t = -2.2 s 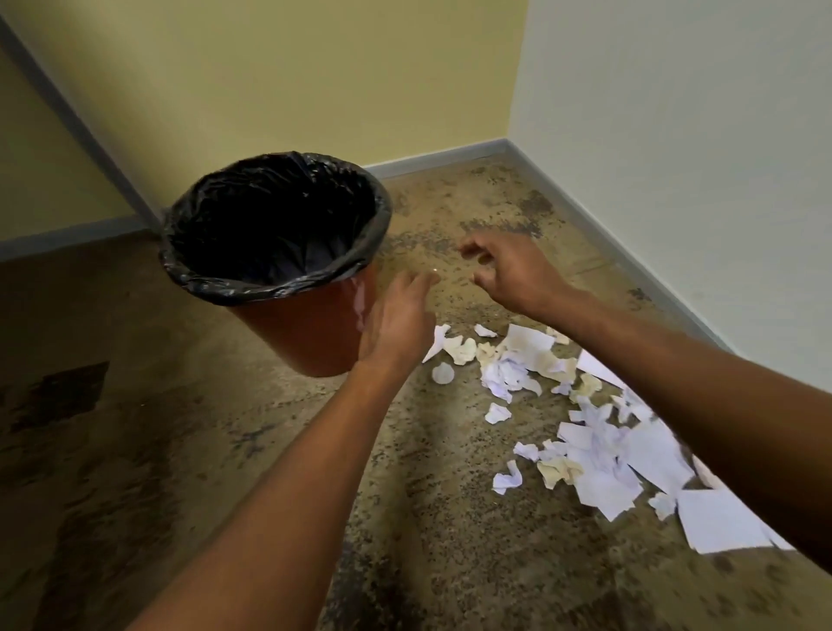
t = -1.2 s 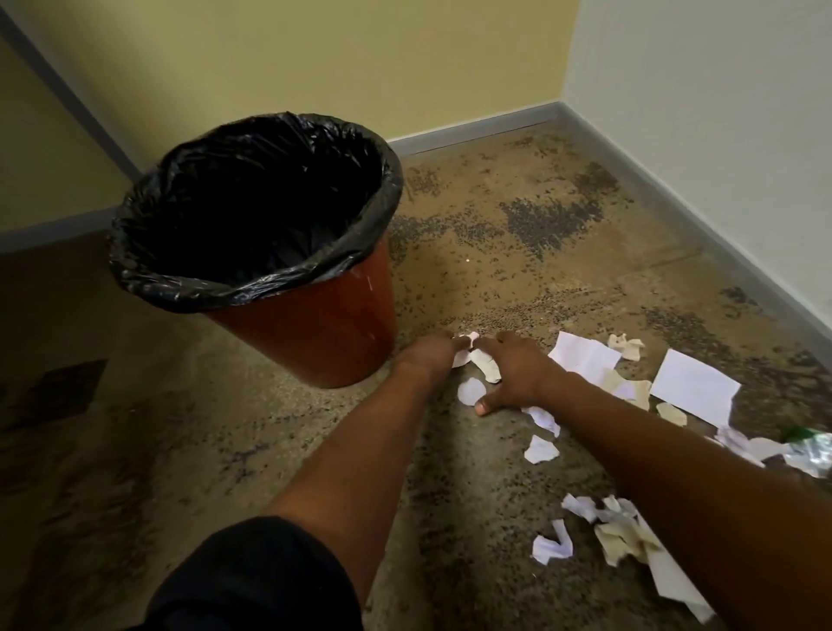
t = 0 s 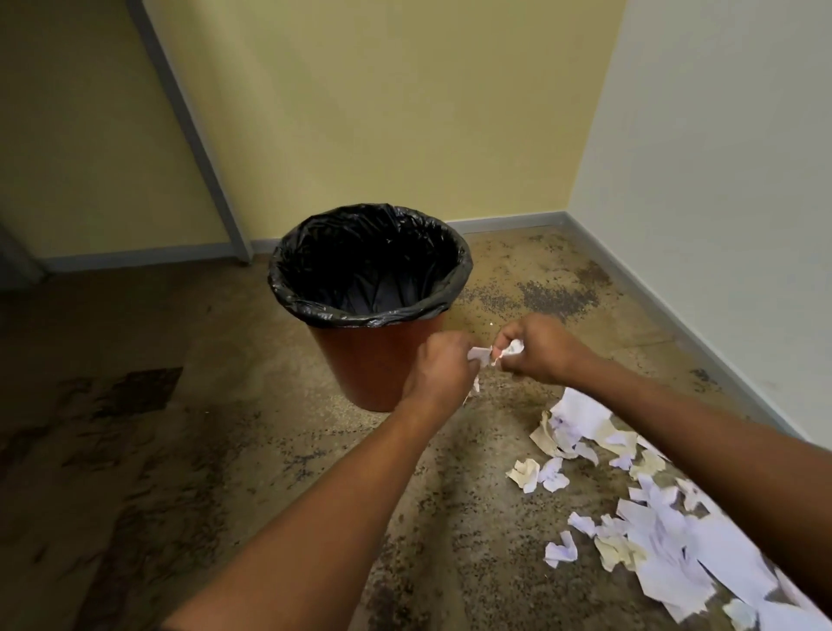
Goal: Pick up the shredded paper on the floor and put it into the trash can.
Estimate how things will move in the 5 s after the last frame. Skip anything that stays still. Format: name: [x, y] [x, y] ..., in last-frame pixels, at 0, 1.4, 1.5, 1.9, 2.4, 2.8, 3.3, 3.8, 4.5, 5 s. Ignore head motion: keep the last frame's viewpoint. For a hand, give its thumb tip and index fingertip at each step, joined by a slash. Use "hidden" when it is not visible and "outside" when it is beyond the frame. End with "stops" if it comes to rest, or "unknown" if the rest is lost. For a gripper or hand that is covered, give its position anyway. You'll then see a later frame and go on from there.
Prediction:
bunch of crumpled white and cream paper scraps: [567, 429] [567, 429] [567, 429] [562, 428] [541, 441] [536, 452] [545, 450] [516, 352] [394, 264] hidden
left hand: [473, 357]/[474, 365] [479, 388]/[501, 362] [471, 414]/[490, 386] [466, 450]/[481, 414] [529, 449]/[513, 451] [521, 475]/[521, 452] [530, 454]/[530, 455] [491, 359]/[494, 355] [381, 273]/[383, 259] [408, 279]/[413, 245]
right hand: [500, 364]/[497, 363] [556, 413]/[546, 371] [572, 440]/[561, 390] [572, 460]/[567, 386] [550, 470]/[533, 413] [550, 458]/[542, 437] [561, 455]/[554, 454] [523, 354]/[518, 349] [401, 270]/[396, 264] [429, 264]/[433, 231]

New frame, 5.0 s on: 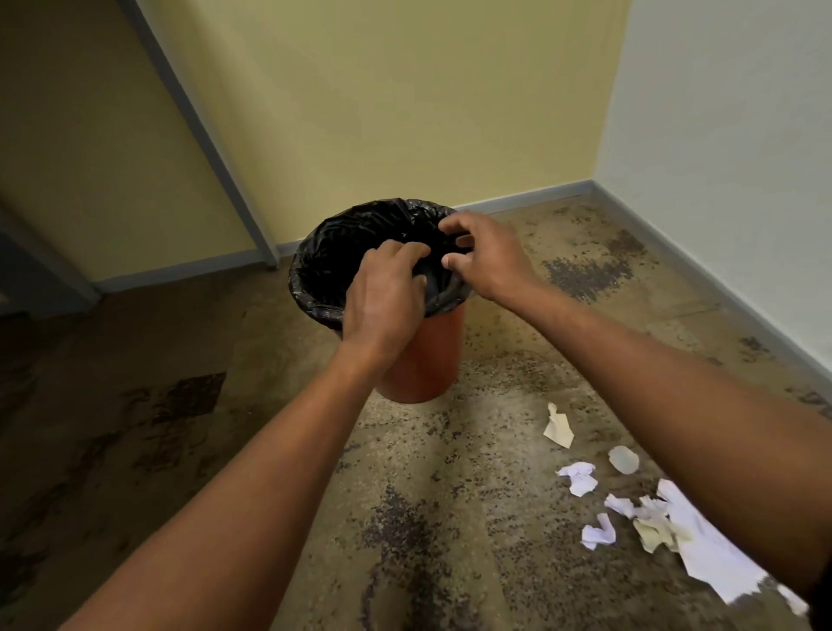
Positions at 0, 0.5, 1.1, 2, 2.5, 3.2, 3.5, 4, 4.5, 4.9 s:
bunch of twisted white and tan paper scraps: [636, 526] [636, 526] [636, 526] [624, 510] [601, 456] [413, 267] [401, 281] hidden hidden hidden
bunch of large torn white paper pieces: [710, 553] [710, 553] [710, 553] [710, 553] [710, 553] [710, 553] [710, 553] [710, 553] [710, 553] [721, 538]
left hand: [421, 276]/[423, 242] [533, 438]/[542, 387] [569, 456]/[566, 418] [613, 537]/[616, 499] [596, 453]/[581, 452] [413, 271]/[404, 274] [397, 290]/[391, 263] [477, 264]/[491, 245] [652, 494]/[651, 433] [680, 582]/[688, 482]
right hand: [442, 258]/[443, 225] [618, 454]/[601, 414] [671, 559]/[613, 472] [641, 508]/[617, 486] [609, 460]/[601, 455] [449, 270]/[426, 260] [424, 286]/[405, 255] [512, 282]/[497, 248] [732, 486]/[717, 423] [744, 595]/[717, 483]

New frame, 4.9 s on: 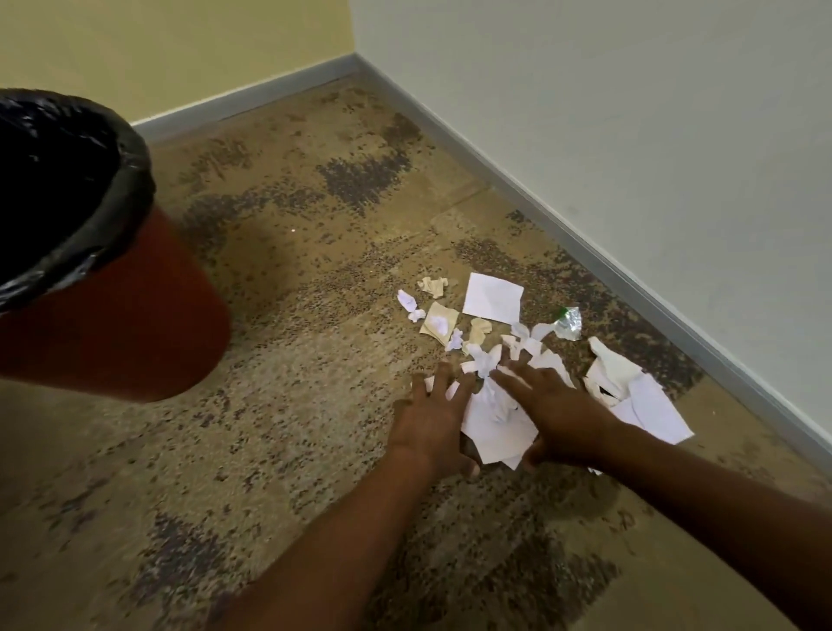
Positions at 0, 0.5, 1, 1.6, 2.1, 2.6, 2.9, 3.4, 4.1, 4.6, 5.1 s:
bunch of large torn white paper pieces: [497, 423] [493, 417] [490, 426] [394, 328] outside outside outside hidden hidden hidden hidden
bunch of tan and white paper scraps: [435, 316] [435, 316] [435, 316] [435, 316] [435, 316] [435, 316] [435, 316] [435, 316] [435, 316] [430, 312] [430, 343]
left hand: [474, 473]/[472, 375] [478, 434]/[470, 374] [476, 411]/[481, 410] [365, 316]/[385, 313] outside outside outside [82, 208]/[68, 136] [373, 332]/[403, 285] [413, 320]/[437, 290] [420, 351]/[421, 353]
right hand: [521, 462]/[492, 369] [497, 442]/[477, 390] [489, 412]/[475, 392] [404, 322]/[399, 312] [30, 183]/[28, 194] outside outside [136, 185]/[116, 133] [456, 354]/[454, 293] [441, 351]/[419, 313] [444, 359]/[439, 348]

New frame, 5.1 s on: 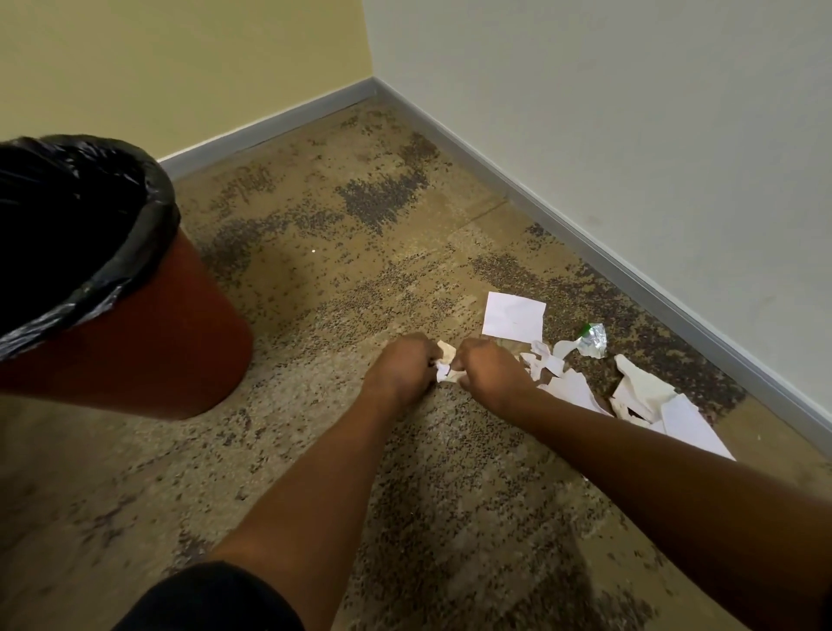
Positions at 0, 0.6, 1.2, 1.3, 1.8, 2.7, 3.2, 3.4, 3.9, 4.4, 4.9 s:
bunch of tan and white paper scraps: [446, 362] [282, 286] outside [9, 310] hidden hidden hidden hidden hidden hidden hidden
bunch of small white paper shreds: [541, 362] [541, 362] [541, 362] [541, 362] [541, 362] [515, 384] [498, 382] [480, 366] [351, 297] [19, 214] hidden
left hand: [436, 370]/[436, 372] [272, 303]/[279, 300] outside outside [245, 286]/[257, 252] [500, 405]/[498, 350] [485, 384]/[489, 372] [464, 376]/[470, 361] [317, 308]/[320, 300] outside [4, 299]/outside
right hand: [461, 379]/[455, 366] [317, 316]/[308, 313] [24, 318]/outside [38, 300]/outside [362, 292]/[344, 249] [533, 416]/[510, 351] [496, 393]/[492, 373] [480, 379]/[478, 367] [340, 310]/[334, 305] [22, 229]/[7, 214] [51, 258]/[10, 177]

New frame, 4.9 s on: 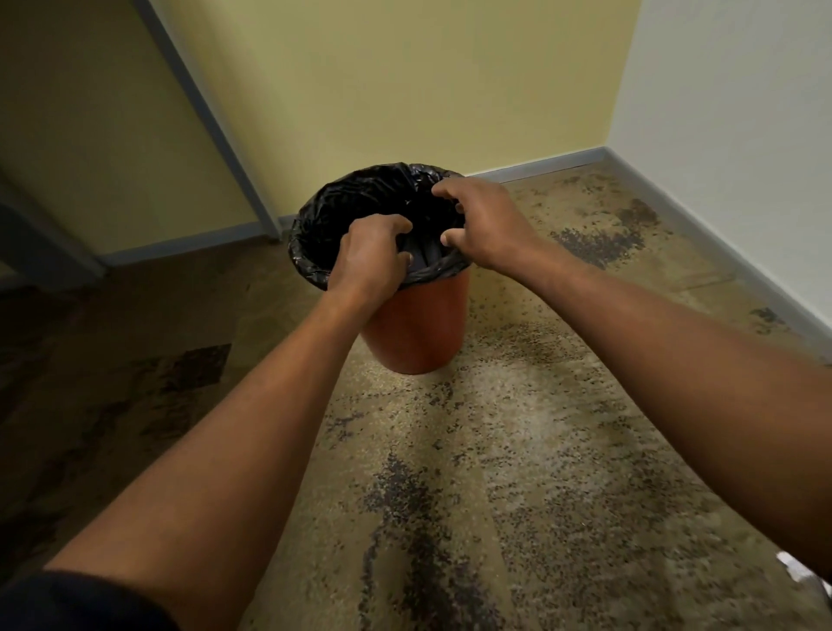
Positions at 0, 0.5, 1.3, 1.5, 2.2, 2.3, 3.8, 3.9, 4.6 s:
square white paper sheet: [720, 391] [720, 391] [738, 404] [727, 409] [708, 453] [699, 443] [380, 265] hidden hidden
torn white paper sheet: [802, 501] [802, 501] [805, 495] [800, 494] [764, 476] [750, 462] [396, 252] hidden hidden
left hand: [410, 255]/[407, 218] [593, 304]/[606, 284] [708, 410]/[762, 373] [702, 413]/[743, 386] [676, 449]/[673, 450] [671, 452]/[663, 451] [376, 257]/[346, 218] [376, 252]/[355, 216] [664, 363]/[682, 322]
right hand: [444, 238]/[442, 188] [718, 334]/[717, 294] [781, 546]/[761, 453] [787, 528]/[751, 457] [739, 483]/[724, 474] [725, 473]/[719, 456] [385, 237]/[399, 204] [393, 232]/[403, 196] [696, 376]/[699, 339]

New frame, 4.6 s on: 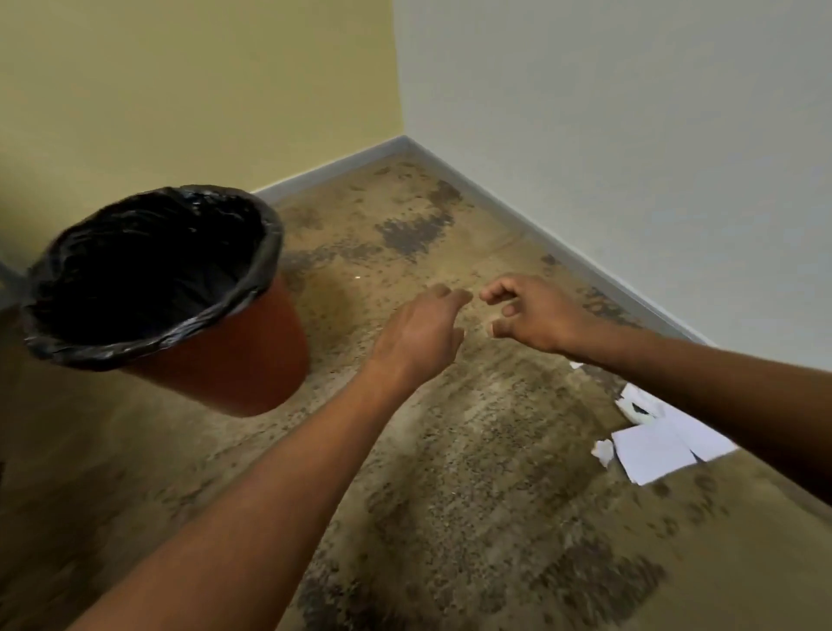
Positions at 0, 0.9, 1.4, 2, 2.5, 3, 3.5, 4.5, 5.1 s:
bunch of white paper sheets: [660, 444] [660, 443] [649, 439] [633, 445] [563, 374] [374, 256] [122, 207] [197, 307] hidden
left hand: [465, 334]/[471, 293] [647, 478]/[626, 423] [634, 460]/[626, 398] [622, 443]/[629, 442] [559, 387]/[562, 385] [381, 274]/[377, 277] [143, 235]/[140, 231] [314, 258]/[321, 250] [524, 380]/[523, 344]
right hand: [491, 337]/[488, 303] [682, 485]/[691, 397] [649, 469]/[659, 388] [638, 454]/[639, 425] [571, 389]/[568, 359] [394, 287]/[377, 245] [174, 242]/[139, 198] [341, 261]/[325, 227] [615, 376]/[616, 337]

